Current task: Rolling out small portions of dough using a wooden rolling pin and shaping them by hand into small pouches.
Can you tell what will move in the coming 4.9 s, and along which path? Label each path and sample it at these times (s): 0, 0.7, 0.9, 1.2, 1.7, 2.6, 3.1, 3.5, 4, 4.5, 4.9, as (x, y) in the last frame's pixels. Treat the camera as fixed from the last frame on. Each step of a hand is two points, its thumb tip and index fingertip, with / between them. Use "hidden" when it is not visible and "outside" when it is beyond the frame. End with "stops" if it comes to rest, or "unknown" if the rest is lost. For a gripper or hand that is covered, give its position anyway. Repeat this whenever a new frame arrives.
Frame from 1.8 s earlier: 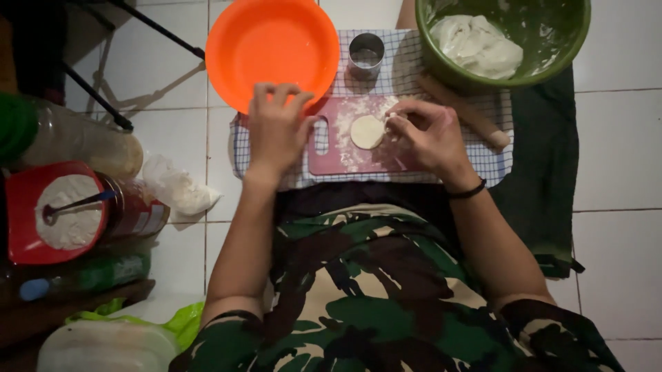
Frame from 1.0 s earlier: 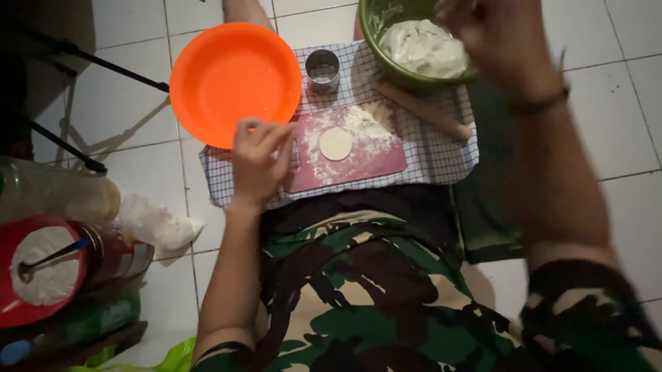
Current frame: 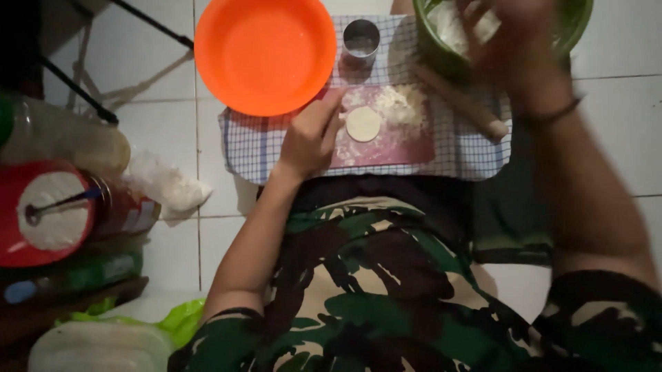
flat round dough wrapper: (363, 124) (363, 130) (362, 135) (350, 111) (269, 30) (271, 23) (271, 23) (270, 23) (269, 23) (267, 29) (265, 33)
left hand: (340, 117)/(342, 89) (336, 104)/(336, 82) (334, 107)/(333, 85) (356, 127)/(357, 105) (256, 28)/(247, 34) (264, 30)/(265, 10) unknown
right hand: (458, 19)/(464, 20) (365, 127)/(363, 118) (366, 134)/(369, 120) (359, 108)/(358, 98) (402, 121)/(401, 104) (414, 119)/(412, 104) (413, 117)/(408, 105) (410, 117)/(405, 106) (414, 117)/(413, 101) (465, 82)/(488, 68) (516, 66)/(523, 47)

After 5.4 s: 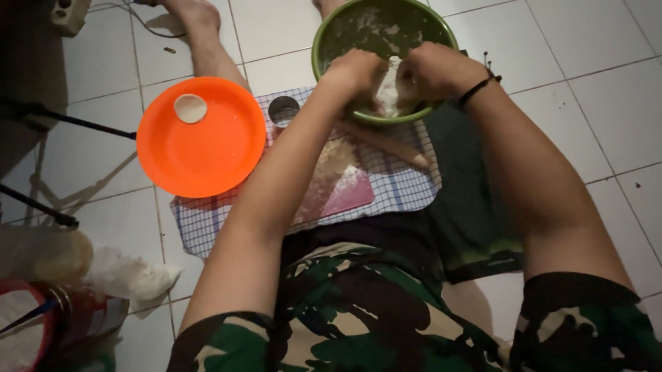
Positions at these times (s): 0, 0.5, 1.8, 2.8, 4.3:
small lump of dough: hidden hidden hidden (373, 21) (369, 38)
left hand: (367, 110)/(374, 81) (375, 99)/(367, 78) (344, 80)/(341, 77) (357, 60)/(358, 44) (361, 56)/(357, 52)
right hand: (411, 100)/(409, 87) (410, 85)/(401, 81) (383, 69)/(381, 51) (379, 19)/(375, 22) (368, 50)/(367, 42)

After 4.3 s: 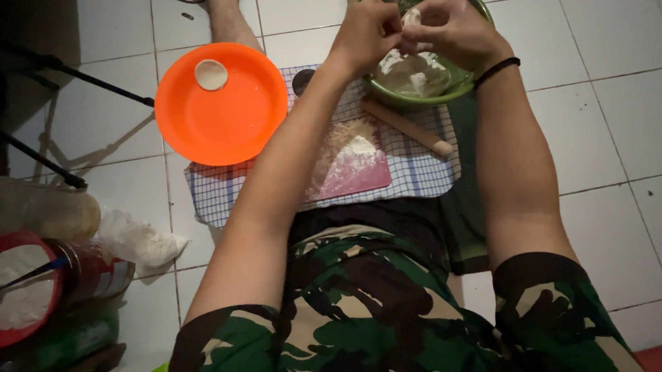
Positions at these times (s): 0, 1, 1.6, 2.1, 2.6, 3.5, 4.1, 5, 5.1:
small lump of dough: (412, 21) (412, 17) (349, 130) (326, 164) (318, 169) (333, 162) (327, 161) (314, 152) (307, 143)
left hand: (400, 39)/(396, 34) (415, 52)/(395, 36) (348, 134)/(347, 121) (326, 171)/(318, 144) (327, 173)/(322, 153) (327, 170)/(330, 160) (326, 172)/(321, 156) (305, 152)/(309, 150) (297, 148)/(301, 145)
right hand: (409, 34)/(408, 25) (419, 19)/(414, 9) (355, 137)/(343, 115) (333, 161)/(328, 152) (324, 178)/(311, 162) (333, 169)/(330, 155) (336, 169)/(327, 157) (335, 165)/(348, 108) (346, 153)/(357, 103)

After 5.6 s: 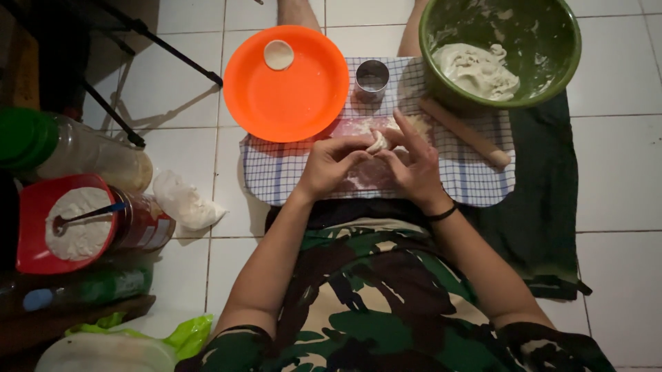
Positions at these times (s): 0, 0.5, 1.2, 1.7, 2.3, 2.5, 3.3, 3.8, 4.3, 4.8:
small lump of dough: (376, 143) (375, 150) (363, 144) (379, 137) (365, 147) (360, 152) (391, 143) (382, 151) (390, 145) (389, 148)
left hand: (371, 155)/(372, 142) (379, 163)/(377, 134) (365, 147)/(359, 139) (381, 160)/(370, 127) (378, 161)/(374, 139) (371, 158)/(370, 150) (382, 165)/(378, 133) (384, 158)/(376, 146) (387, 161)/(383, 143) (387, 165)/(385, 137)
right hand: (374, 154)/(396, 111) (375, 152)/(376, 131) (368, 157)/(383, 114) (384, 145)/(392, 115) (381, 157)/(388, 119) (364, 169)/(368, 133) (392, 144)/(394, 137) (366, 166)/(383, 135) (381, 147)/(386, 143) (387, 151)/(389, 142)

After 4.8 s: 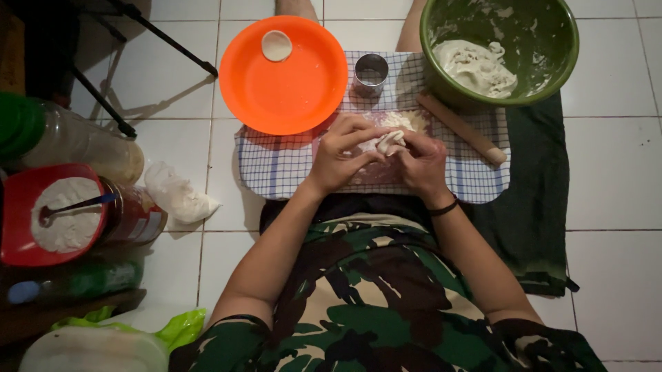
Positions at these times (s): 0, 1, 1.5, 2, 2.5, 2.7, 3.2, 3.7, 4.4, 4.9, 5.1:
small lump of dough: (390, 143) (382, 141) (365, 126) (367, 131) (373, 140) (370, 140) (379, 134) (362, 128) (387, 138) (386, 139) (382, 143)
left hand: (388, 160)/(387, 131) (385, 155)/(382, 135) (364, 127)/(362, 111) (365, 128)/(365, 113) (377, 144)/(368, 129) (381, 145)/(371, 128) (382, 148)/(385, 121) (372, 136)/(373, 123) (386, 153)/(379, 124) (386, 159)/(388, 126) (384, 155)/(387, 131)
right hand: (387, 146)/(389, 137) (389, 145)/(392, 134) (396, 145)/(393, 120) (392, 147)/(391, 124) (369, 153)/(376, 135) (372, 149)/(373, 140) (380, 143)/(379, 139) (378, 144)/(386, 115) (380, 147)/(388, 133) (382, 145)/(395, 131) (386, 143)/(389, 128)

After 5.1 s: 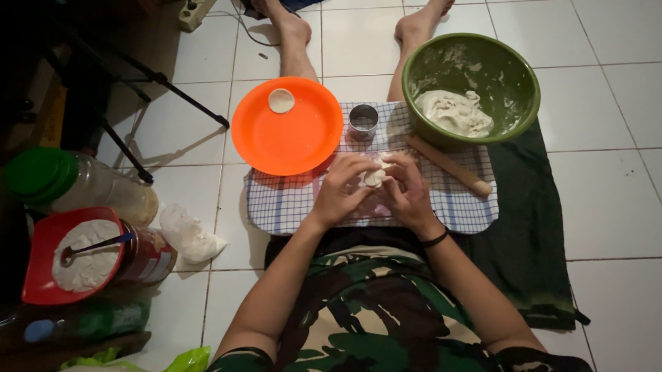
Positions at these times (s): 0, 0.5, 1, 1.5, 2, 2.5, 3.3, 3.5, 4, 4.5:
left hand: (378, 188)/(378, 167) (373, 185)/(371, 172) (378, 188)/(375, 158) (368, 178)/(367, 178) (379, 195)/(373, 165) (374, 184)/(366, 157) (375, 187)/(367, 170) (372, 185)/(365, 173) (379, 188)/(376, 163) (372, 179)/(367, 176)
right hand: (378, 177)/(380, 164) (366, 187)/(373, 168) (378, 174)/(382, 162) (365, 188)/(366, 163) (375, 181)/(383, 163) (372, 184)/(371, 164) (377, 186)/(376, 164) (373, 189)/(370, 171) (382, 168)/(381, 160) (373, 183)/(370, 164)

